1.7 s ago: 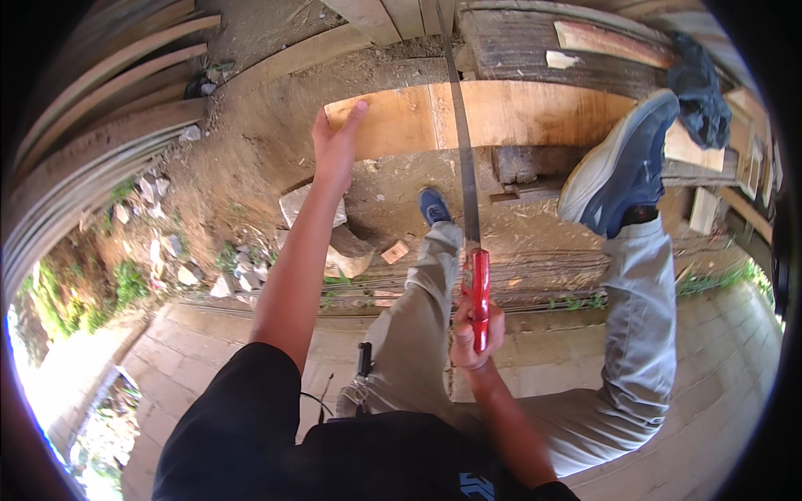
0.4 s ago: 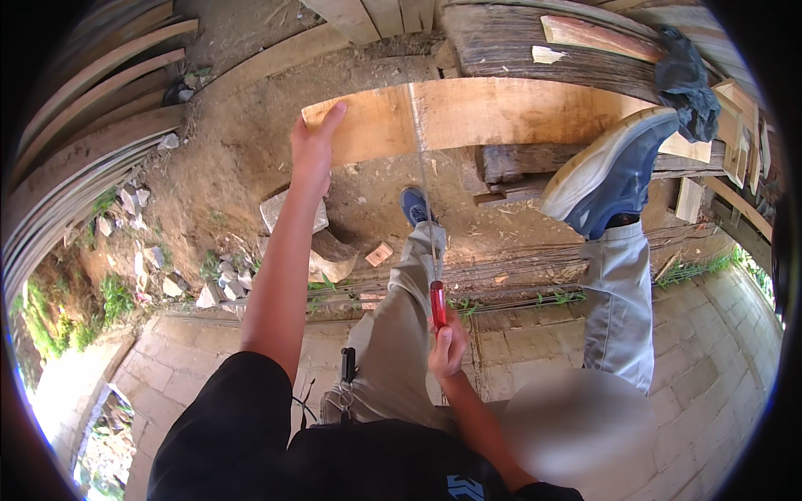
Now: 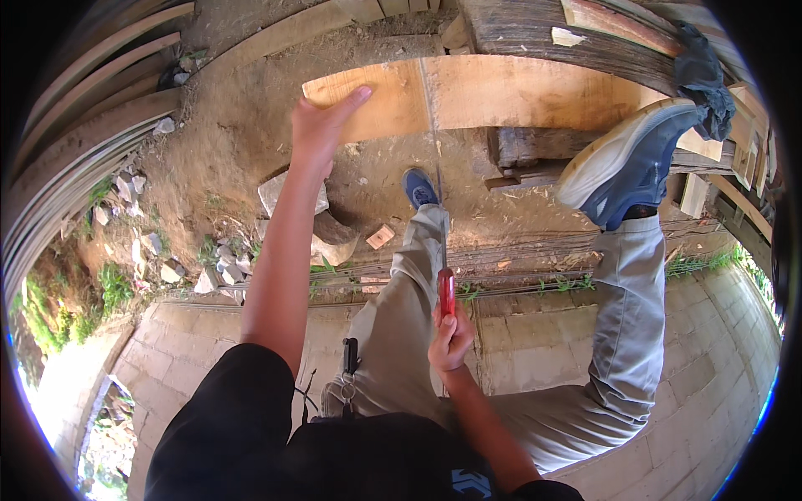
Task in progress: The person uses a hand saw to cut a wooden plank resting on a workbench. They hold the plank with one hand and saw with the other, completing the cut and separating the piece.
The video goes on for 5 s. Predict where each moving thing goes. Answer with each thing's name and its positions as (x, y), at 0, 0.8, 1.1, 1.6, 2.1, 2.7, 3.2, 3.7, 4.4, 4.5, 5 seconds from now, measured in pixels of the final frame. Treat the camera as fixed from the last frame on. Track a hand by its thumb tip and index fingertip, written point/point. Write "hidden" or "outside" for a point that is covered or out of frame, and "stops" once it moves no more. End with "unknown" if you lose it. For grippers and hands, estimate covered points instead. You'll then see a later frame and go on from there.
red-handled hand saw: (441, 213) (442, 197) (448, 162) (441, 197) (446, 191) (437, 235) (490, 192) hidden (583, 225) (616, 249) hidden
long light wooden plank: (514, 91) (510, 90) (506, 94) (508, 92) (509, 90) (515, 103) (523, 113) (528, 104) (519, 105) (520, 104) (532, 108)
left hand: (368, 88)/(359, 83) (368, 87)/(357, 89) (369, 97)/(357, 99) (362, 95)/(351, 96) (373, 91)/(360, 95) (373, 98)/(359, 97) (376, 111)/(367, 111) (386, 102)/(370, 104) (374, 101)/(355, 107) (353, 109)/(342, 111) (476, 152)/(471, 147)
right hand: (449, 312)/(438, 314) (445, 291)/(434, 295) (462, 256)/(446, 266) (449, 290)/(438, 293) (452, 292)/(438, 300) (446, 323)/(432, 325) (530, 341)/(521, 329) unknown

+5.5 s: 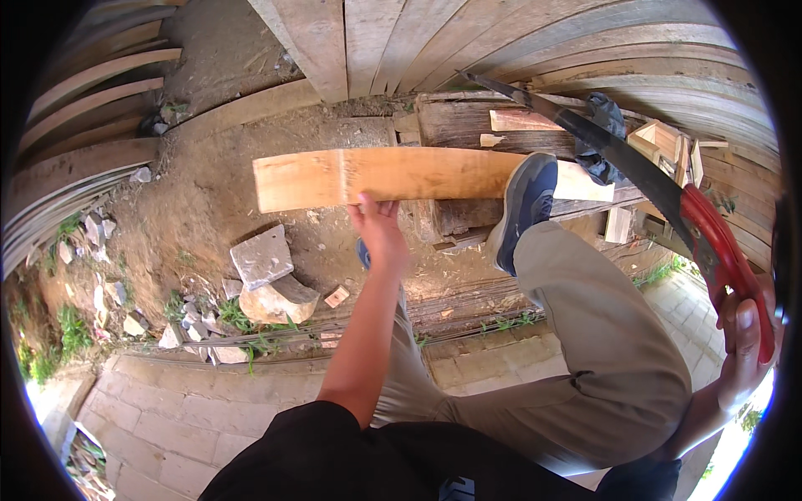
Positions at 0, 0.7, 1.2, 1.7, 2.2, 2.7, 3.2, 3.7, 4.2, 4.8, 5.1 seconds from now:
red-handled hand saw: (664, 194) (672, 207) (700, 222) (683, 243) (656, 270) (650, 231) (629, 229) (623, 240) (587, 283) (487, 281) (483, 286)
long light wooden plank: (432, 173) (259, 183) (54, 267) (280, 218) (303, 182) (303, 204) (285, 211) (282, 209) (286, 215) (288, 218) (294, 216)
left hand: (359, 193)/(361, 187) (98, 246)/(110, 225) unknown
right hand: (754, 301)/(739, 262) (727, 343)/(729, 311) (735, 336)/(733, 331) (714, 325)/(709, 328) (692, 365)/(694, 352) (720, 340)/(706, 326) (703, 341)/(704, 330) (692, 358)/(690, 345) (636, 386)/(639, 374) (524, 368)/(510, 383) (510, 376)/(501, 379)

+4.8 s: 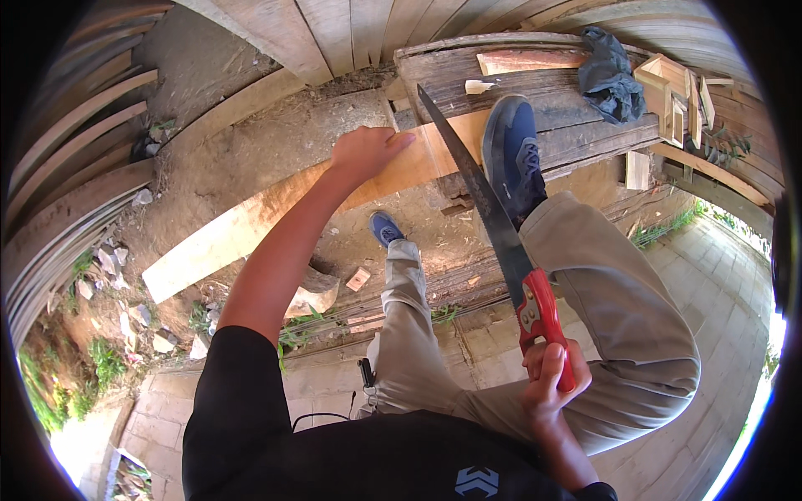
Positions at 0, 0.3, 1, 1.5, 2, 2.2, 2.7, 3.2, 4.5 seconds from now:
red-handled hand saw: (505, 244) (502, 251) (483, 263) (502, 254) (447, 265) (475, 265) (454, 195) (448, 206) (465, 238)
left hand: (410, 138)/(385, 151) (397, 148)/(373, 159) (395, 149)/(372, 161) (399, 148)/(374, 161) (397, 150)/(375, 164) (399, 150)/(378, 164) (398, 149)/(379, 162) (400, 150)/(383, 156) (394, 139)/(383, 155)
right hand: (557, 344)/(542, 361) (541, 354)/(532, 357) (526, 358)/(512, 359) (541, 352)/(532, 366) (490, 371)/(507, 379) (508, 377)/(523, 378) (495, 284)/(497, 289) (483, 287)/(482, 293) (486, 324)/(488, 331)

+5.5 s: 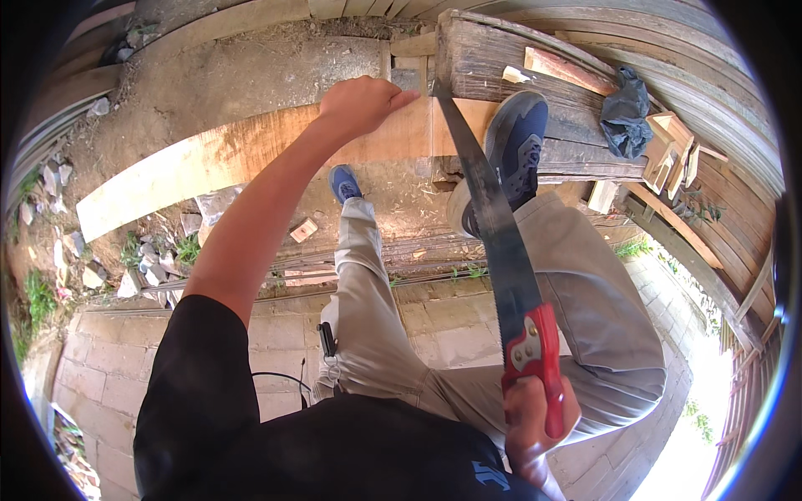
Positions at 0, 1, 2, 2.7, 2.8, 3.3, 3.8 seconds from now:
red-handled hand saw: (510, 263) (478, 189) (461, 148) (465, 198) (462, 170) (473, 177) (474, 182)
long light wooden plank: (251, 147) (251, 148) (247, 152) (254, 152) (251, 152) (253, 169) (269, 169)
left hand: (414, 97)/(392, 105) (423, 106)/(385, 112) (413, 111)/(388, 104) (407, 114)/(382, 105) (406, 113)/(378, 110) (397, 120)/(374, 118) (350, 222)/(345, 227)
right hand: (534, 381)/(530, 388) (500, 279)/(497, 291) (478, 211)/(477, 230) (477, 272)/(481, 287) (469, 247)/(473, 262) (480, 244)/(490, 269) (485, 247)/(488, 263)

